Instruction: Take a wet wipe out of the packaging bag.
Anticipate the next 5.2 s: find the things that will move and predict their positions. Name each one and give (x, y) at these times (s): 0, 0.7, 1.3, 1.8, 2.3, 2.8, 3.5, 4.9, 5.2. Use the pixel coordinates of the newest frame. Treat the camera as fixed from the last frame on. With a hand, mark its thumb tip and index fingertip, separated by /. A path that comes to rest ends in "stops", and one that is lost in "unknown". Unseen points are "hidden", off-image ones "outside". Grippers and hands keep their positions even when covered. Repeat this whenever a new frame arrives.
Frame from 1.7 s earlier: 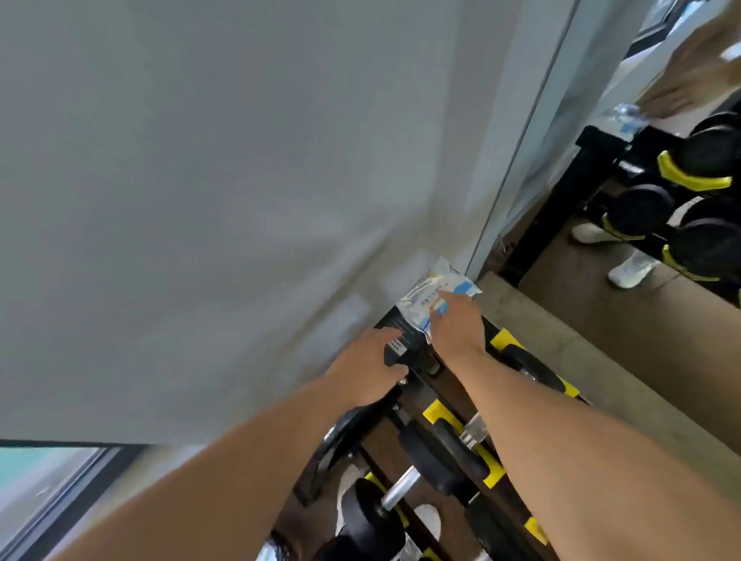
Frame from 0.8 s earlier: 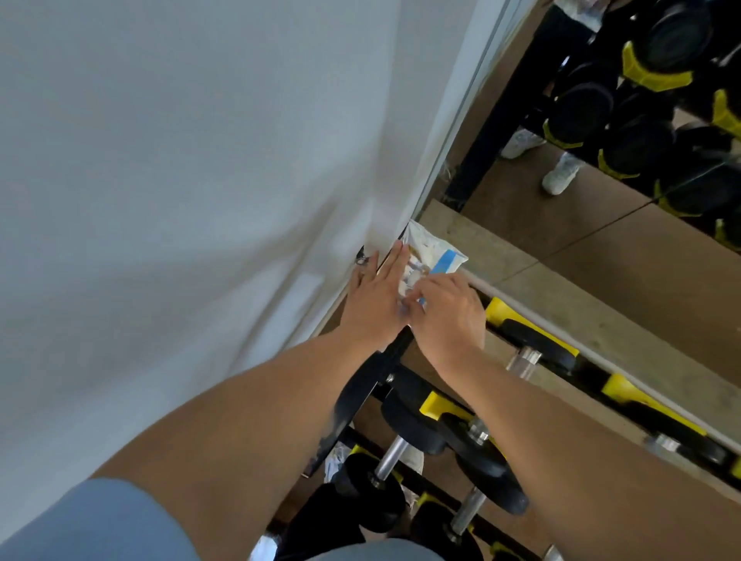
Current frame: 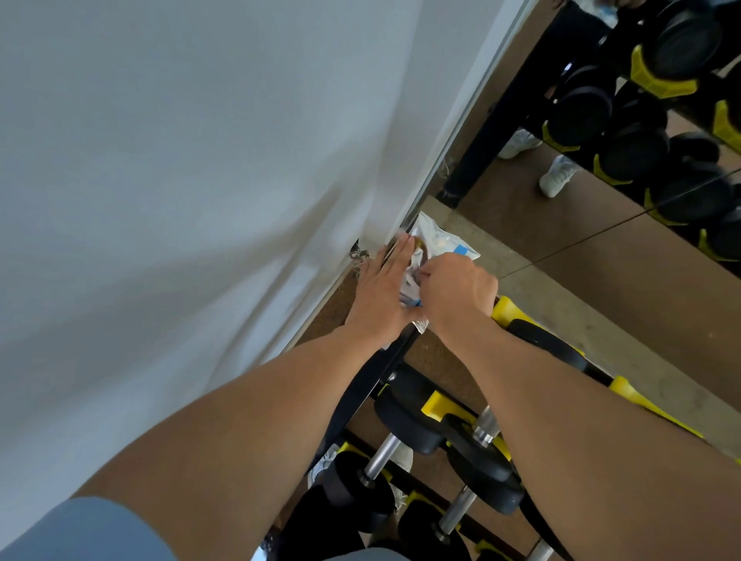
white and blue wet wipe pack: (431, 264) (430, 262) (427, 261) (426, 271) (427, 270) (435, 266) (436, 280) (425, 273) (423, 272)
white wet wipe: hidden hidden hidden hidden (454, 259) (451, 312) (431, 343) (380, 375) hidden
left hand: (433, 304)/(411, 237) (435, 309)/(409, 237) (432, 309)/(408, 237) (432, 309)/(406, 238) (437, 308)/(409, 239) (432, 302)/(408, 236) (408, 335)/(409, 328) (416, 308)/(388, 260) (419, 308)/(386, 259)
right hand: (434, 270)/(433, 279) (435, 273)/(423, 274) (419, 290)/(424, 270) (436, 265)/(434, 266) (493, 237)/(487, 230) (476, 285)/(470, 266) (451, 328)/(457, 318) (430, 271)/(426, 278) (427, 273)/(429, 276)

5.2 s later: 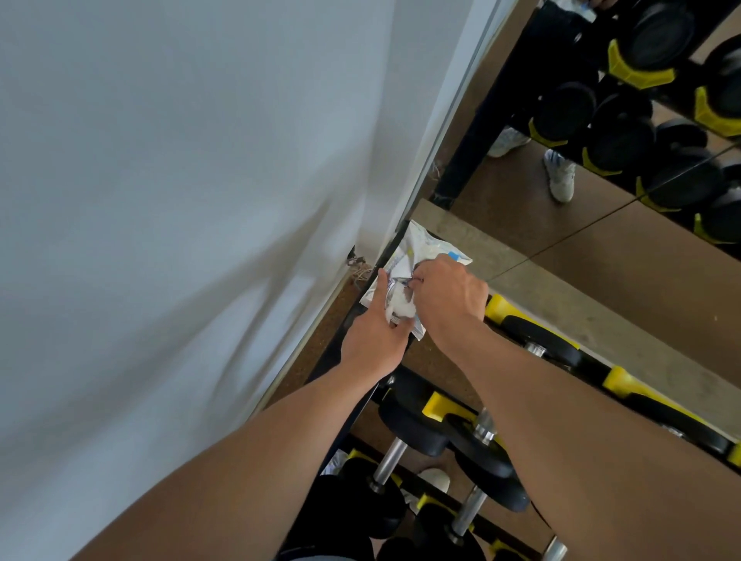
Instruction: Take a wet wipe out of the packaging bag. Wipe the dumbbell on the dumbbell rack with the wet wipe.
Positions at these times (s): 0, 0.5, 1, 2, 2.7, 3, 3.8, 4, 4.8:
white wet wipe: hidden hidden hidden hidden (430, 452) (455, 481) (491, 508) (485, 458) (458, 432)
white wet wipe: hidden hidden hidden (474, 263) (482, 379) (502, 426) (544, 441) (544, 408) (507, 363)
left hand: (413, 310)/(376, 264) (414, 304)/(395, 251) (418, 309)/(394, 252) (415, 311)/(381, 250) (454, 366)/(449, 363) (490, 395)/(483, 391) (537, 424)/(527, 427) (542, 385)/(525, 386) (437, 397)/(454, 363)
right hand: (418, 276)/(420, 279) (414, 301)/(420, 279) (410, 273)/(416, 276) (518, 256)/(507, 251) (523, 394)/(551, 378) (535, 473)/(525, 424) (582, 447)/(574, 428) (572, 432)/(567, 424) (526, 342)/(520, 360)

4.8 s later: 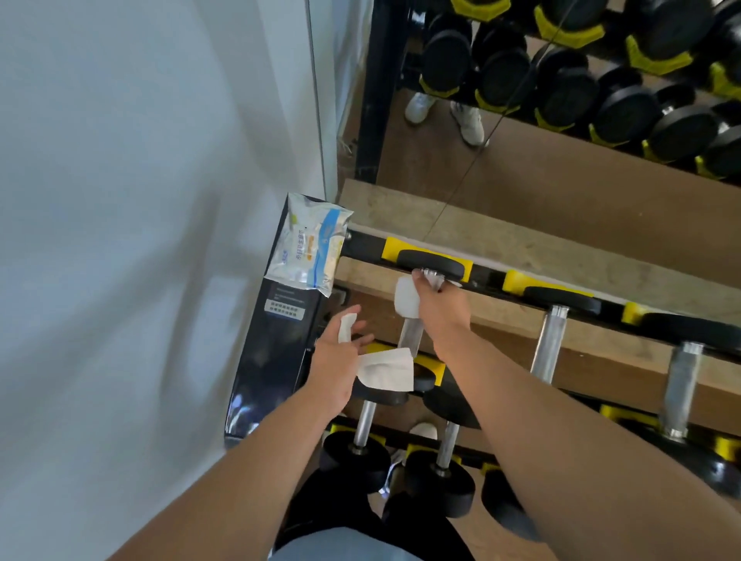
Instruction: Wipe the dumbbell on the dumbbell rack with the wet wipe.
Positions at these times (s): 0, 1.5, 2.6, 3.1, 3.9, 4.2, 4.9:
white wet wipe: (380, 365) (376, 328) hidden hidden hidden hidden hidden
white wet wipe: (411, 294) (431, 295) (428, 301) (409, 282) (393, 340) (397, 332) (423, 362)
left hand: (355, 341)/(362, 306) (376, 299)/(380, 328) (353, 319)/(373, 325) (342, 326)/(367, 327) (340, 345)/(363, 339) (339, 343)/(363, 335) (358, 327)/(378, 329)
right hand: (419, 270)/(424, 289) (437, 287)/(429, 306) (441, 291)/(429, 293) (446, 318)/(422, 290) (404, 333)/(392, 334) (421, 349)/(402, 347) (431, 354)/(422, 362)

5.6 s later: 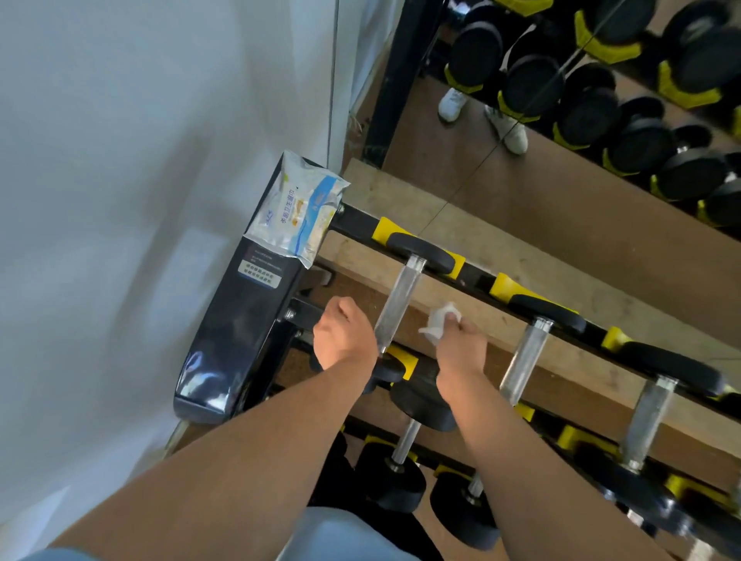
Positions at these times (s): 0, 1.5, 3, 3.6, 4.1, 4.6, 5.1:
white wet wipe: (439, 323) (386, 286) (427, 293) (405, 324) (391, 341) (379, 336) (381, 325)
right hand: (454, 314)/(444, 311) (421, 304)/(393, 286) (436, 289)/(443, 286) (397, 343)/(394, 335) (401, 376)/(387, 344) (410, 372)/(370, 335) (402, 370)/(365, 340)

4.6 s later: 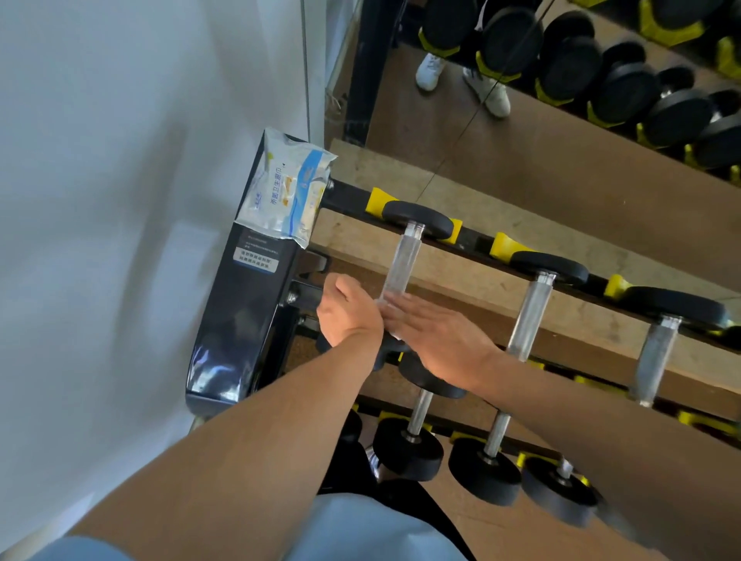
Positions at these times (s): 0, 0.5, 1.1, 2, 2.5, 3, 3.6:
white wet wipe: (384, 308) (385, 297) (384, 314) (422, 242) (396, 249) (401, 241) (413, 264)
right hand: (420, 340)/(376, 307) (411, 339)/(371, 313) (399, 332)/(374, 316) (421, 244)/(432, 240) (402, 286)/(381, 257) (411, 275)/(382, 256) (415, 285)/(406, 282)

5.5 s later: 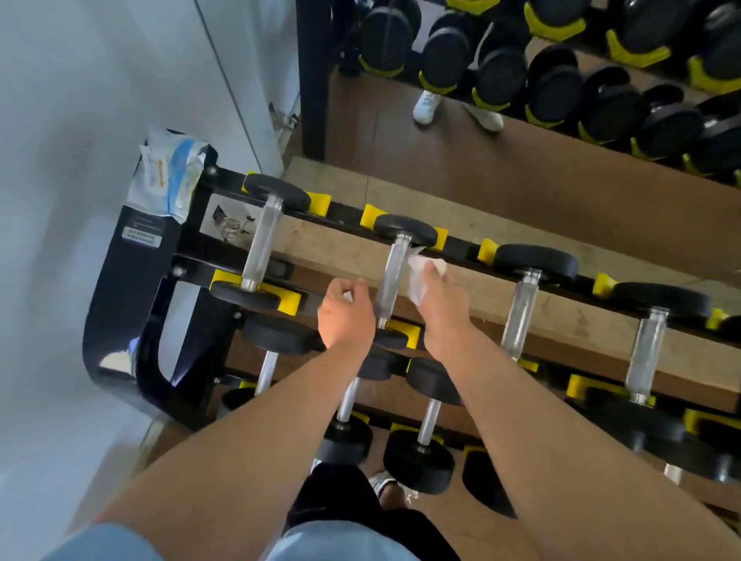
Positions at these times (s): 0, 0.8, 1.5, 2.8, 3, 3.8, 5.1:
white wet wipe: (421, 275) (393, 257) (405, 247) (390, 312) (366, 259) (412, 334) (398, 309)
left hand: (356, 278)/(359, 289) (351, 283)/(362, 296) (350, 283)/(362, 298) (341, 283)/(355, 295) (324, 290)/(337, 293) (326, 298)/(340, 296) (333, 294)/(347, 294)
right hand: (416, 270)/(425, 275) (413, 258)/(399, 263) (419, 250)/(408, 259) (408, 316)/(405, 326) (395, 275)/(377, 261) (411, 316)/(404, 320) (405, 325)/(399, 321)

